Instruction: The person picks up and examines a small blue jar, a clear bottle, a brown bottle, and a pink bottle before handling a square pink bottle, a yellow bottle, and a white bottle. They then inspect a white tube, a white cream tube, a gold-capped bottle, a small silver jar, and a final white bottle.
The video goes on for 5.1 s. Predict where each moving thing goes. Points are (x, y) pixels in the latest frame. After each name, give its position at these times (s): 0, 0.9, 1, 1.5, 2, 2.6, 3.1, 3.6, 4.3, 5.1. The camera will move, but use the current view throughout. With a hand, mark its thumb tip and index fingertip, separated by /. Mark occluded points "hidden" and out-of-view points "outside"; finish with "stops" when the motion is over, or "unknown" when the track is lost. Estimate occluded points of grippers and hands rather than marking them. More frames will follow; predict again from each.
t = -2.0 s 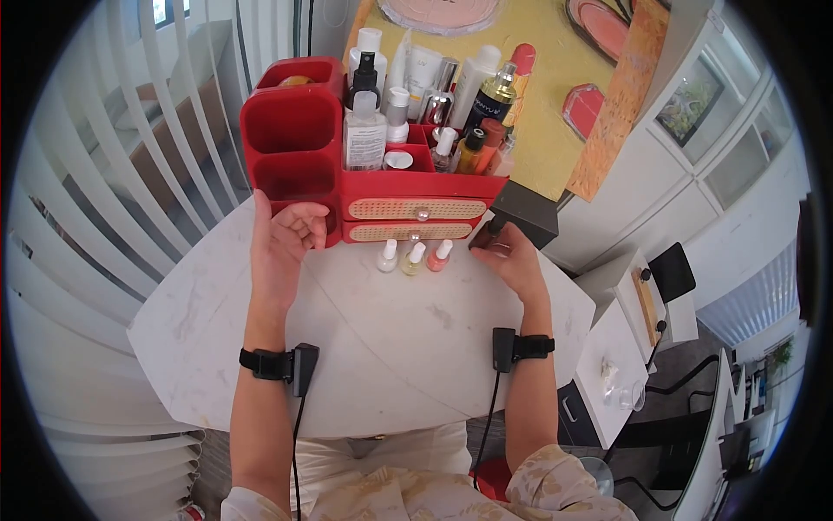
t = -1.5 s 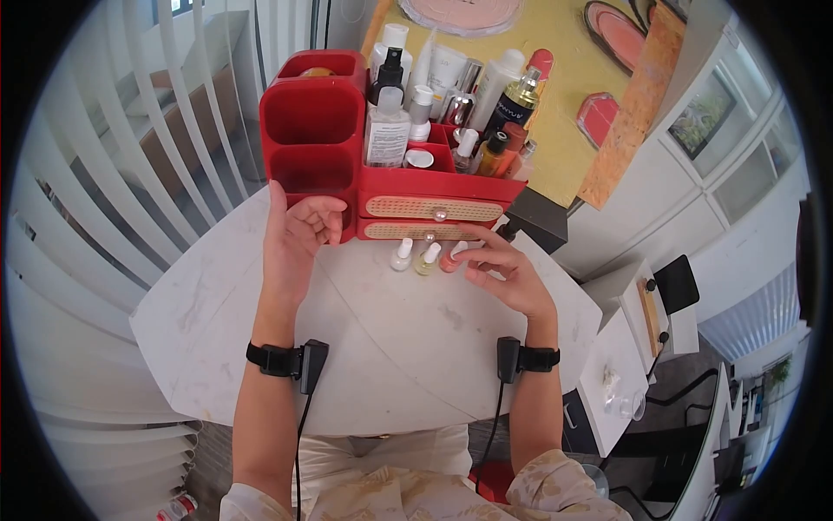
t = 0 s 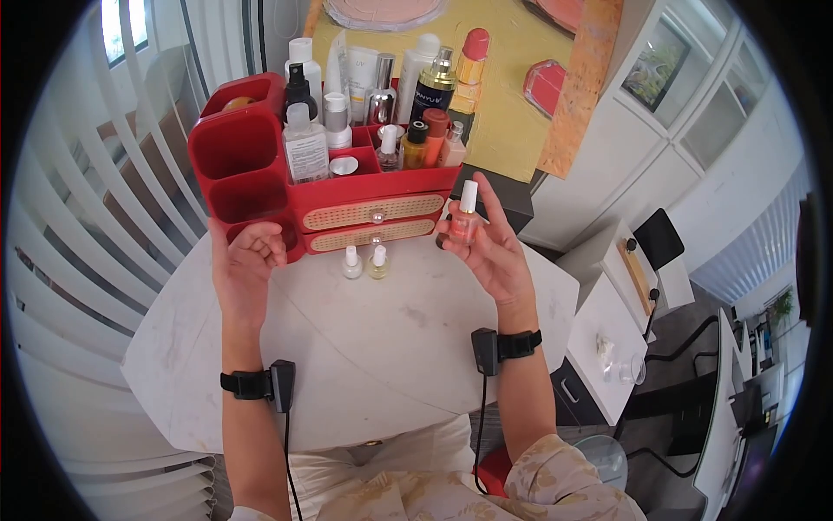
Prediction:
coral pink nail polish bottle: (463, 219) (489, 200) (487, 198) (490, 221) (469, 243) (460, 247) stops
clear yellow nail polish bottle: (377, 263) (377, 263) (377, 263) (377, 263) (377, 263) (377, 263) (377, 263) (415, 248) (338, 212) (338, 162)
right hand: (483, 231)/(474, 179) (506, 207)/(483, 183) (507, 206)/(484, 184) (484, 231)/(487, 214) (466, 253)/(466, 238) (490, 230)/(496, 215) (384, 299)/(370, 268) (399, 271)/(395, 220) (362, 229)/(325, 150) (360, 182)/(359, 88)

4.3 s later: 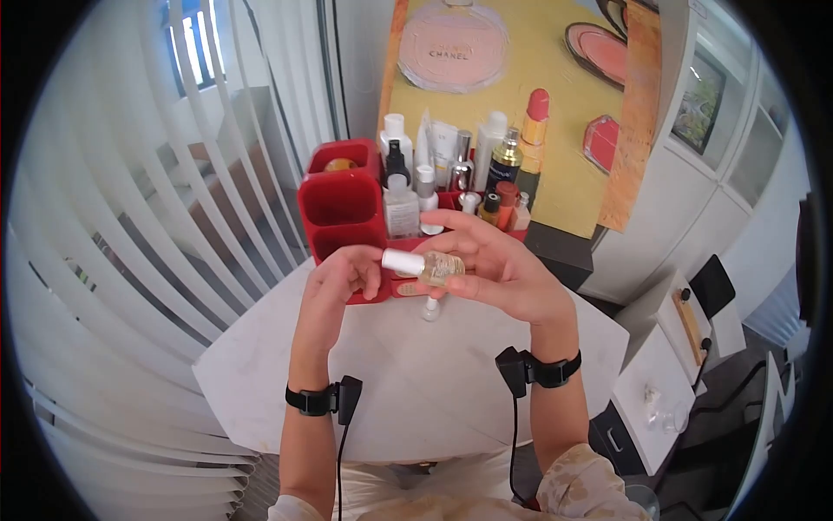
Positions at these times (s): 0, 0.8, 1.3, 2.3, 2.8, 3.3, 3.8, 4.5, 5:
clear yellow nail polish bottle: (428, 267) (432, 229) (438, 221) (516, 197) (474, 218) (456, 224) (456, 223) (420, 252) (438, 217)
left hand: (339, 250)/(380, 255) (398, 244)/(390, 214) (402, 235)/(396, 215) (530, 484)/(533, 476) (433, 243)/(415, 193) (427, 236)/(417, 207) (417, 216)/(410, 220) (393, 205)/(366, 240) (395, 233)/(390, 207)
right hand: (451, 283)/(426, 223) (454, 251)/(452, 182) (462, 237)/(455, 187) (513, 215)/(518, 171) (490, 229)/(486, 186) (481, 220)/(468, 189) (469, 235)/(463, 188) (410, 269)/(403, 220) (455, 231)/(458, 179)

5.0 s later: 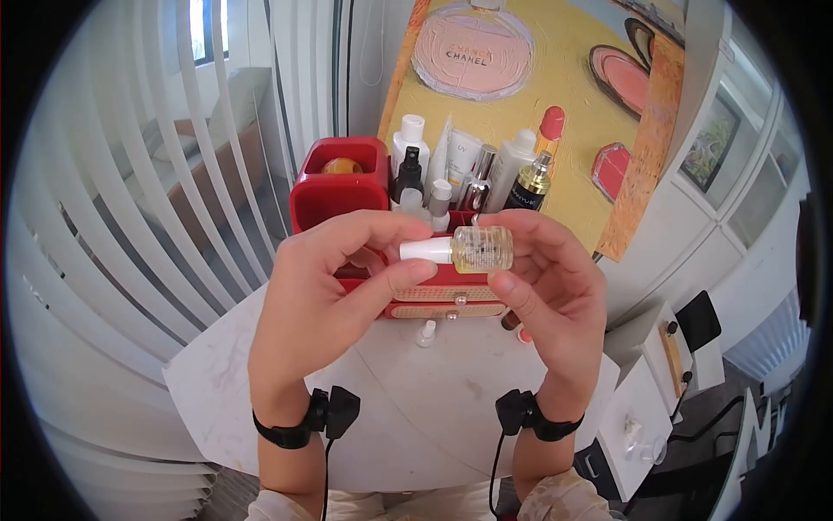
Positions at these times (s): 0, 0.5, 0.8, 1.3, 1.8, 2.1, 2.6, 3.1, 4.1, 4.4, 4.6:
clear yellow nail polish bottle: (462, 249) (504, 240) (506, 242) (499, 247) (416, 275) (449, 236) (495, 240) (497, 249) (419, 269) (486, 285) (553, 326)
left hand: (421, 272)/(416, 238) (483, 303)/(483, 270) (485, 302)/(484, 270) (452, 268)/(448, 238) (415, 239)/(408, 217) (410, 239)/(400, 218) (471, 298)/(455, 275) (458, 291)/(449, 268) (404, 238)/(400, 206) (359, 223)/(354, 199) (325, 214)/(333, 193)
right hand: (493, 279)/(504, 215) (523, 259)/(523, 199) (525, 262)/(522, 204) (514, 273)/(516, 208) (416, 315)/(410, 240) (474, 264)/(480, 201) (510, 251)/(517, 189) (502, 273)/(513, 196) (414, 303)/(415, 241) (477, 308)/(488, 260) (542, 338)/(555, 313)

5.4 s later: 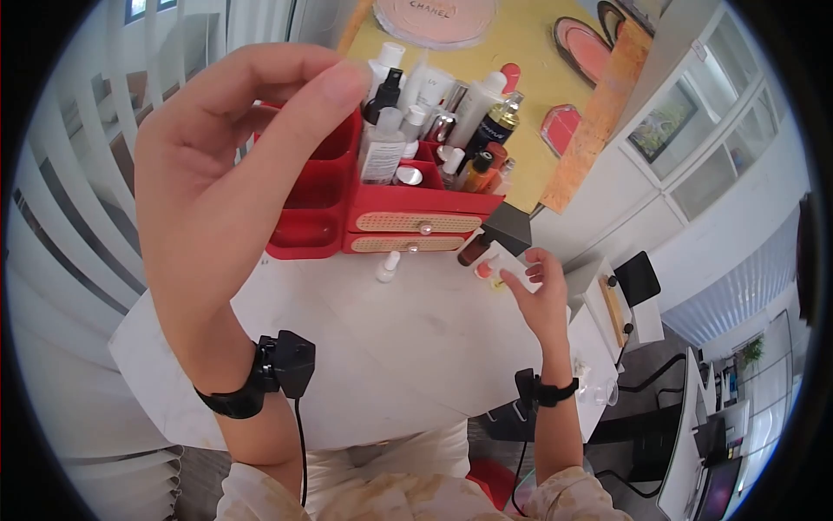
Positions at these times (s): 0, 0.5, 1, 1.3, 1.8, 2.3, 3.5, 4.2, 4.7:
white nail polish bottle: (388, 268) (386, 271) (456, 152) (452, 129) (429, 130) (453, 125) (441, 153) (464, 134) (464, 132)
left hand: (335, 84)/(337, 73) (362, 98)/(363, 87) (397, 150)/(395, 109) (419, 157)/(417, 87) (424, 136)/(410, 62) (423, 125)/(418, 70) (445, 193)/(451, 98) (432, 176)/(437, 106) (440, 169)/(439, 104)
right hand: (503, 275)/(521, 259) (392, 273)/(384, 254) (487, 171)/(487, 145) (481, 161)/(486, 126) (437, 176)/(436, 123) (466, 156)/(433, 116) (452, 175)/(442, 115) (515, 159)/(518, 117) (516, 156)/(521, 111)

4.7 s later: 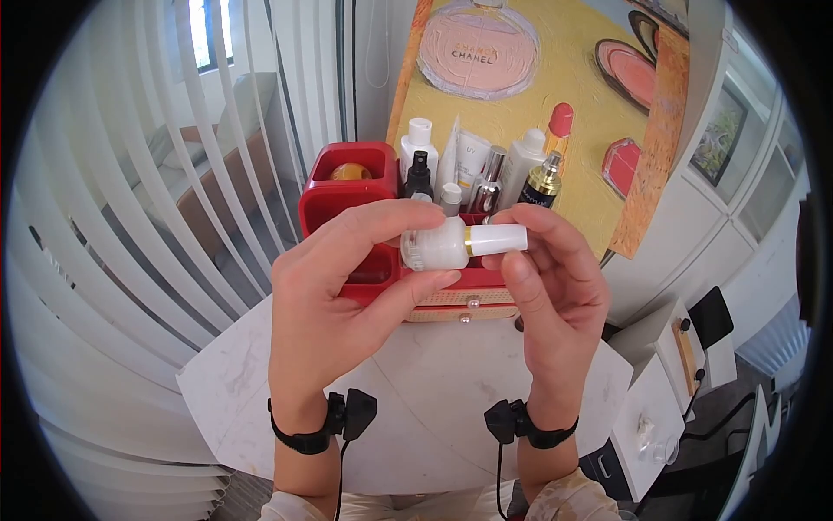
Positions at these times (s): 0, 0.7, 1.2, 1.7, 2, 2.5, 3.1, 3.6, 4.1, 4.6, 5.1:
white nail polish bottle: (456, 242) (469, 287) (485, 301) (470, 290) (442, 264) (447, 275) (559, 272) (594, 348) (573, 357) stops
left hand: (440, 277)/(428, 216) (427, 254)/(449, 241) (458, 282)/(468, 245) (469, 314)/(462, 251) (433, 290)/(429, 236) (415, 293)/(405, 239) (381, 269)/(383, 235) (368, 277)/(367, 241) (373, 281)/(372, 246) (366, 284)/(365, 249) (375, 287)/(373, 252)
right hand: (513, 260)/(521, 204) (506, 268)/(498, 283) (519, 248)/(506, 314) (517, 240)/(495, 279) (475, 255)/(473, 254) (457, 272)/(463, 256) (585, 256)/(585, 243) (599, 344)/(601, 341) (580, 354)/(584, 350) (581, 359)/(592, 346) (553, 276)/(573, 243)

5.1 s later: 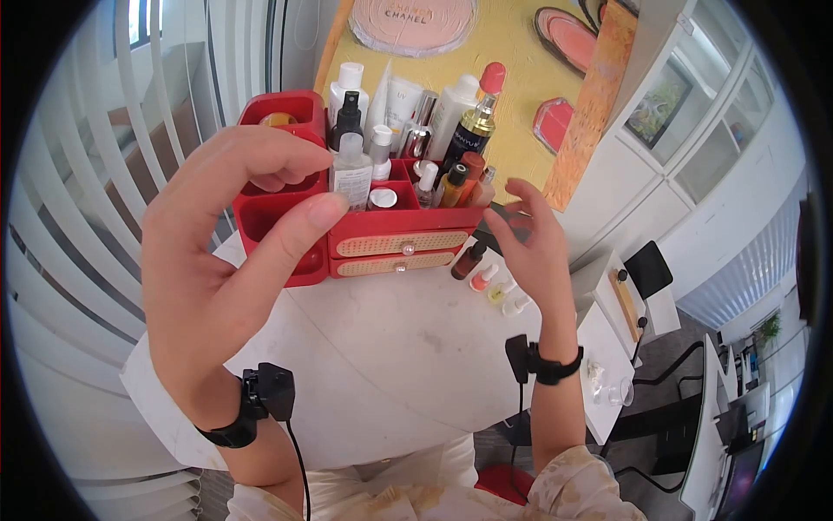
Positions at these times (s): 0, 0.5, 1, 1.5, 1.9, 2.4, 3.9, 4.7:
square pink perfume bottle: (483, 190) (483, 190) (529, 150) (433, 190) (419, 196) (412, 201) (435, 215) (455, 195)
left hand: (309, 214)/(307, 173) (324, 214)/(318, 173) (338, 218)/(329, 169) (407, 250)/(380, 137) (435, 239)/(400, 145) (411, 201)/(387, 158) (443, 244)/(403, 187) (425, 226)/(409, 156)
right hand: (492, 216)/(511, 183) (477, 201)/(486, 154) (549, 147)/(557, 108) (484, 149)/(429, 122) (490, 156)/(425, 126) (484, 157)/(422, 125) (468, 150)/(434, 153) (475, 146)/(434, 147)

